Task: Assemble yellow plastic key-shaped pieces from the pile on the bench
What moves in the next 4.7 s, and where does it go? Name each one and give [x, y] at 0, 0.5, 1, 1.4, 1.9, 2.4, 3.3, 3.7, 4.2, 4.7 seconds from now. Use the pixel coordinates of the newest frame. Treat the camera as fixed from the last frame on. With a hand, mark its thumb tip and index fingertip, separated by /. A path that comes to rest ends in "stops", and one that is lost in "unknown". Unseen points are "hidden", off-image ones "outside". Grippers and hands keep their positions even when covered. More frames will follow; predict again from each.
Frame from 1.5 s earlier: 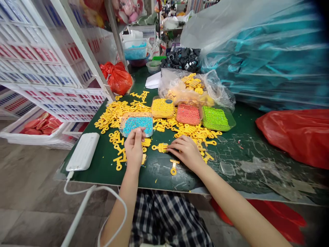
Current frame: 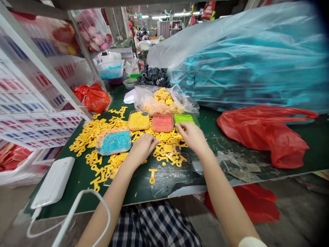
small clear plastic square cover: [197, 166] [197, 166] [197, 166] [197, 166] [197, 166] [189, 161] [175, 155] [156, 153] [141, 155] [142, 159]
left hand: [161, 140]/[156, 144] [191, 115]/[186, 117] [187, 162]/[188, 154] [181, 159]/[184, 149] [180, 170]/[185, 160] [179, 163]/[180, 148] [175, 155]/[173, 153] [156, 159]/[158, 145] [141, 161]/[140, 152] [142, 164]/[140, 156]
right hand: [174, 124]/[176, 131] [192, 116]/[191, 119] [193, 116]/[191, 119] [191, 118]/[188, 122] [200, 172]/[195, 159] [191, 165]/[188, 156] [178, 156]/[180, 143] [152, 150]/[155, 134] [137, 159]/[137, 146] [145, 162]/[144, 155]

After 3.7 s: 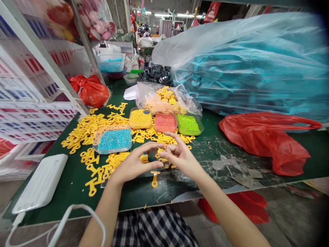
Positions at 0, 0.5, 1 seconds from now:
small clear plastic square cover: [161, 155] [143, 156] [143, 161]
left hand: [163, 163]/[164, 147] [143, 163]/[142, 153] [143, 166]/[141, 157]
right hand: [160, 152]/[161, 134] [140, 161]/[139, 146] [147, 163]/[146, 156]

